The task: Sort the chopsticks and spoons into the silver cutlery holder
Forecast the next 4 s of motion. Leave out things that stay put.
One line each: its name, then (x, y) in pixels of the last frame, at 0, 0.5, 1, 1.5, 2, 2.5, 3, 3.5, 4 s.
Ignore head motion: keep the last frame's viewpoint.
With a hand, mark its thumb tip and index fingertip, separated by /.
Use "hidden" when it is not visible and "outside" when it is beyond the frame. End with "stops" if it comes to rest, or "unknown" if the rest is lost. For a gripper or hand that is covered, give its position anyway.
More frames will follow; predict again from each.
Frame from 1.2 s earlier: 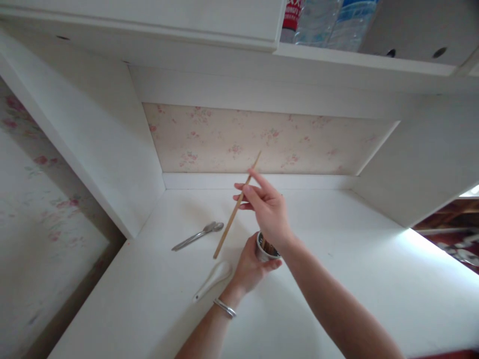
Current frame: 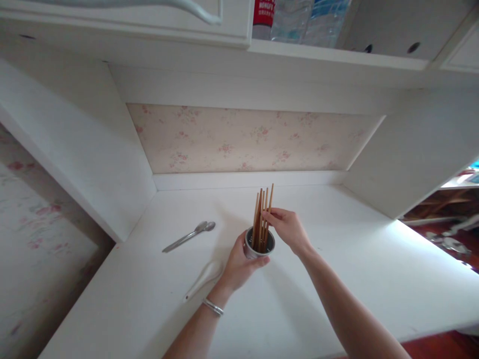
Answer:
short metal spoon: (190, 235) (190, 235) (190, 235) (190, 235) (190, 235) (194, 231) (192, 223) (250, 213) (248, 229)
left hand: (270, 259)/(256, 230) (270, 259)/(256, 230) (266, 244)/(261, 238) unknown
right hand: (264, 213)/(260, 217) (269, 212)/(268, 207) (206, 256)/(205, 260) (248, 249)/(248, 242) (258, 259)/(260, 228) stops

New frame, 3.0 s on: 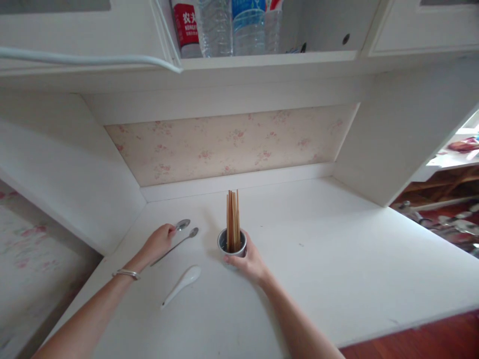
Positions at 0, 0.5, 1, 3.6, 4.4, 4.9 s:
short metal spoon: (174, 230) (217, 215) (222, 231) stops
long-handled metal spoon: (177, 245) (177, 245) (177, 245) (224, 258) (243, 218) (244, 221)
left hand: (178, 229)/(177, 233) (217, 209)/(216, 211) (224, 231)/(222, 230) unknown
right hand: (225, 259)/(233, 229) (225, 259)/(231, 229) (224, 261)/(231, 229) (221, 234)/(217, 235) (246, 203)/(256, 203) (242, 219)/(242, 217)

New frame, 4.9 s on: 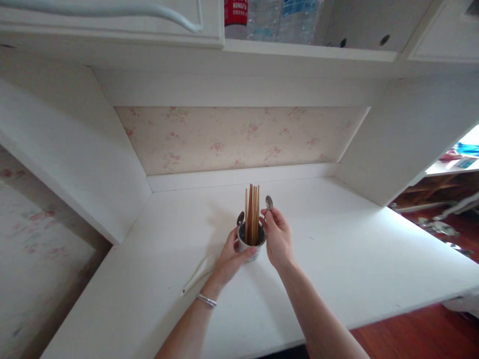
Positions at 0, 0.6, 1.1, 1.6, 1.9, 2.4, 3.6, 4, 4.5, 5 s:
silver cutlery holder: (251, 242) (253, 240) (260, 238) (262, 238) (263, 237) (266, 235) (261, 235) (289, 205) (303, 202) (304, 202)
long-handled metal spoon: (267, 213) (306, 180) stops
white ceramic spoon: (199, 272) (199, 272) (199, 272) (211, 254) (250, 209) (272, 210) (292, 185) stops
left hand: (256, 248)/(247, 225) (257, 248)/(248, 225) (237, 259)/(233, 239) (201, 259)/(204, 263) (236, 214)/(232, 216) (251, 217)/(247, 214) (232, 233)/(230, 246) (236, 239)/(234, 248) stops
right hand: (267, 211)/(264, 209) (257, 235)/(254, 217) (252, 249)/(250, 223) (251, 249)/(251, 221) (252, 248)/(253, 219) (252, 247)/(252, 217) (252, 246)/(257, 223) (289, 207)/(294, 197) (302, 205)/(307, 196) (312, 209)/(323, 198)

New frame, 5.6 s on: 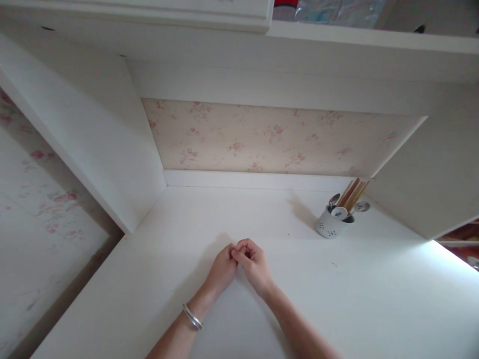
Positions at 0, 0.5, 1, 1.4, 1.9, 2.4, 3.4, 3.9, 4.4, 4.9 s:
silver cutlery holder: (332, 222) (332, 222) (332, 222) (332, 222) (332, 222) (332, 222) (334, 222) (303, 221) (244, 277) (252, 284)
left hand: (240, 253)/(243, 257) (242, 255)/(244, 258) (244, 250)/(244, 259) (241, 256)/(243, 259) (242, 256)/(243, 259) (244, 253)/(242, 260) (247, 254)/(243, 262) (234, 238)/(233, 245) (195, 227)/(205, 221) (208, 231)/(216, 227)
right hand: (234, 250)/(237, 254) (239, 256)/(242, 258) (243, 261)/(246, 260) (238, 253)/(247, 261) (237, 253)/(239, 261) (251, 242)/(252, 249) (318, 220)/(343, 222) (294, 222)/(305, 218) (245, 279)/(239, 263) (256, 271)/(243, 274)

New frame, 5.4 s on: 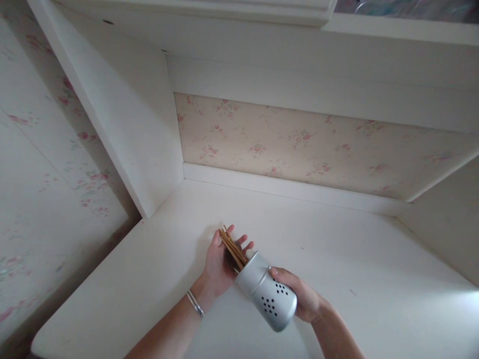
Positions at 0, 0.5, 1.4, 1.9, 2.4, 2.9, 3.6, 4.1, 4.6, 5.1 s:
silver cutlery holder: (266, 292) (261, 292) (249, 312) (247, 305) (271, 308) (271, 307) (274, 300) (278, 294) (278, 299) (280, 304)
short metal spoon: (231, 261) (224, 258) hidden hidden (216, 249) (204, 238) hidden hidden hidden hidden
long-handled metal spoon: hidden hidden hidden hidden (252, 259) (256, 253) (240, 217) (235, 205) (241, 216) (300, 220)
white ceramic spoon: (301, 245) (246, 252) (230, 252) (220, 252) (218, 242) (209, 227) hidden hidden hidden hidden
bunch of wooden chopsticks: (234, 248) (218, 247) (205, 262) (209, 257) (212, 251) (198, 235) (205, 211) (215, 211) (231, 210) (221, 223)
left hand: (221, 229)/(233, 227) (218, 228)/(228, 226) (210, 225)/(217, 230) (205, 221)/(208, 231) (189, 214)/(194, 222) (189, 188)/(190, 197) (236, 196)/(230, 198) (239, 209)/(238, 208) (239, 209)/(232, 207) (227, 204)/(219, 203)
right hand: (269, 269)/(258, 283) (265, 266)/(258, 281) (256, 282)/(248, 289) (253, 287)/(236, 284) (263, 290)/(241, 282) (265, 289)/(243, 281) (265, 290)/(244, 282) (265, 289)/(244, 281) stops

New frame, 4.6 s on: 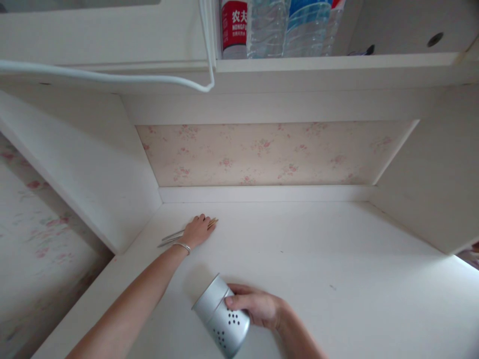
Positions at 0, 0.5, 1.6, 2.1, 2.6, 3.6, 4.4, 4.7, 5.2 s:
silver cutlery holder: (222, 316) (222, 317) (222, 319) (221, 318) (221, 318) (221, 317) (227, 304) (238, 266) (222, 211)
long-handled metal spoon: (174, 240) (191, 219) stops
bunch of wooden chopsticks: (201, 229) (188, 244) hidden (184, 224) (178, 228) (182, 230) (182, 226) stops
left hand: (215, 225)/(210, 225) (200, 223)/(194, 224) unknown
right hand: (228, 307)/(212, 302) (228, 306)/(211, 300) (227, 309)/(212, 301) (227, 308)/(213, 302) (227, 308)/(212, 302) (227, 306)/(212, 304) (237, 311)/(221, 285) (238, 276)/(238, 254) (216, 218)/(224, 205)

